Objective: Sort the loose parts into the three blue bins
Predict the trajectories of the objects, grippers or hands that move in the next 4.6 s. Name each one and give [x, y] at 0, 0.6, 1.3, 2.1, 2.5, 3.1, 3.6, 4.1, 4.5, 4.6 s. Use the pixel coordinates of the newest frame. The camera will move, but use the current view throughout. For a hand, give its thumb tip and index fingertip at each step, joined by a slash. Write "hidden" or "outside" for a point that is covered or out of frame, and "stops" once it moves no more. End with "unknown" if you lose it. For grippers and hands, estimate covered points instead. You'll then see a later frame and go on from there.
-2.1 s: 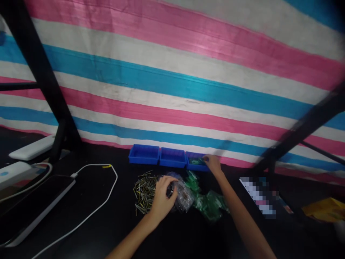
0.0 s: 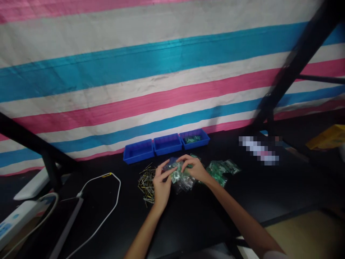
small bag of green wall plugs: [178, 173] [185, 150] [192, 140] stops
small bag of green wall plugs: hidden hidden [194, 163] [194, 163] [194, 163] [194, 163] [197, 156] [192, 157] [178, 169] [177, 169]
left hand: [173, 172]/[177, 167] [171, 169]/[175, 168] [176, 173]/[181, 174] [174, 172]/[179, 174] [173, 172]/[178, 174] [174, 174]/[179, 177] [174, 173]/[179, 175] [175, 172]/[173, 165] [176, 172]/[175, 169] [174, 171]/[174, 169]
right hand: [181, 168]/[182, 171] [191, 151]/[190, 154] [203, 145]/[206, 137] [199, 144]/[198, 141] [201, 139]/[195, 137] [197, 145]/[196, 143] [194, 159]/[196, 152] [187, 159]/[190, 154] [180, 170]/[180, 167] [179, 173]/[180, 166]

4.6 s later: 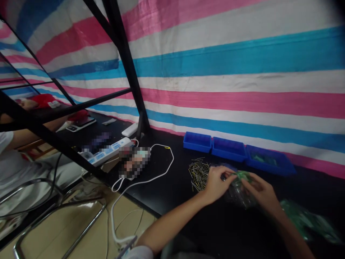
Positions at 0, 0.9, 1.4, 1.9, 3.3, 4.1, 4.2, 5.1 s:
small bag of green wall plugs: [242, 176] [269, 159] [266, 157] [266, 157] [266, 157] [266, 157] [266, 157] hidden
small bag of green wall plugs: [325, 229] [325, 229] [325, 229] [316, 216] [245, 177] [251, 177] [267, 173] [280, 162]
left hand: [238, 177]/[237, 175] [232, 170]/[231, 161] [231, 171]/[231, 163] [233, 174]/[234, 167] [233, 173]/[230, 170] [228, 168]/[230, 167] [228, 168]/[228, 165] [226, 167]/[227, 164]
right hand: [241, 181]/[240, 175] [278, 160]/[273, 160] [277, 161]/[277, 157] [310, 210]/[319, 204] [234, 178]/[233, 171] [245, 172]/[243, 169] [262, 170]/[258, 168] [262, 159]/[263, 159]

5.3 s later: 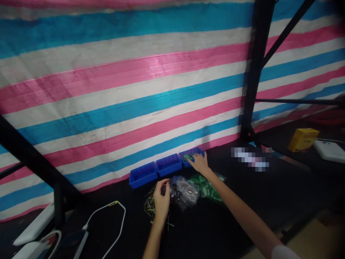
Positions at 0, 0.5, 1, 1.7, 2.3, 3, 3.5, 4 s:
small bag of green wall plugs: [196, 180] [196, 180] [196, 180] [190, 175] [182, 184] [176, 179] [177, 175] [192, 156]
left hand: [169, 184]/[170, 181] [174, 187]/[177, 185] [180, 190]/[183, 188] [183, 188]/[179, 180] [180, 188]/[182, 187] [176, 185]/[175, 183] [173, 184]/[175, 188] [171, 185]/[169, 180]
right hand: [189, 159]/[191, 158] [191, 178]/[195, 172] [194, 176]/[194, 171] [187, 168]/[187, 165] [180, 179]/[177, 178] [180, 184]/[178, 181] [181, 174]/[180, 175] [198, 154]/[194, 155]

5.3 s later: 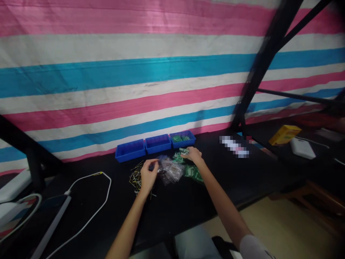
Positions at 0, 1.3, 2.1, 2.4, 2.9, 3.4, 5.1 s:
small bag of green wall plugs: [184, 152] [161, 161] [181, 138] [186, 133] [187, 134] hidden [187, 138]
small bag of green wall plugs: [178, 158] [178, 158] [178, 158] [178, 158] [178, 158] [178, 158] [188, 157]
left hand: [157, 163]/[159, 161] [158, 162]/[161, 165] [157, 161]/[162, 164] [156, 160]/[161, 162] [160, 161]/[164, 165] [152, 160]/[156, 162] [187, 156]/[190, 156]
right hand: [181, 155]/[186, 150] [165, 160]/[167, 158] unknown

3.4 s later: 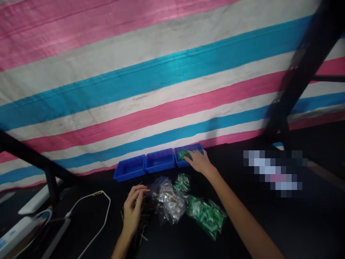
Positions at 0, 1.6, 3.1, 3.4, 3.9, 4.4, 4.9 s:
small bag of green wall plugs: [182, 183] [193, 183] [183, 181] [184, 187] [192, 175] [196, 153] [194, 154]
small bag of green wall plugs: hidden hidden [195, 209] [195, 209] [195, 209] [195, 209] [186, 196]
left hand: [143, 192]/[150, 193] [186, 193]/[192, 193] [180, 190]/[178, 187] [176, 190]/[178, 186] [175, 193]/[180, 190] [173, 195]/[178, 193] [184, 201]/[186, 199]
right hand: [185, 156]/[187, 152] [188, 192]/[189, 183] [188, 187]/[188, 179] [189, 189]/[190, 188] [195, 176]/[197, 169] [202, 156]/[204, 150] [195, 163]/[196, 156]

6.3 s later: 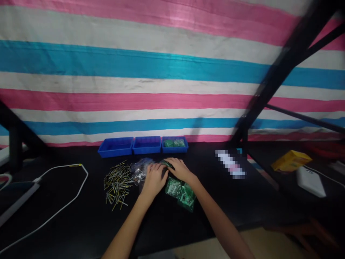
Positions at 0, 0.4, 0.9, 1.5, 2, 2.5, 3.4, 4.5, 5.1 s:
small bag of green wall plugs: [167, 165] [168, 164] [166, 159] [167, 160] [170, 153] [180, 145] [179, 143] stops
small bag of green wall plugs: [174, 188] [174, 188] [174, 188] [174, 188] [174, 188] [174, 188] [174, 188] [180, 175] [173, 171]
small bag of green wall plugs: [187, 198] [187, 198] [187, 198] [187, 198] [187, 198] [187, 198] [187, 198] [177, 182] [179, 177]
left hand: [167, 171]/[169, 168] [167, 172]/[171, 170] [164, 164]/[160, 155] [164, 166]/[166, 165] [162, 163]/[157, 153] [167, 167]/[165, 157] [168, 169]/[169, 160] [181, 184]/[183, 173] [173, 172]/[173, 169]
right hand: [169, 167]/[164, 160] [170, 166]/[170, 161] [168, 162]/[170, 159] [173, 159]/[170, 161] [176, 153]/[175, 153] [186, 146]/[184, 146] [177, 154]/[178, 144] [185, 150]/[187, 144] [172, 171]/[174, 168]

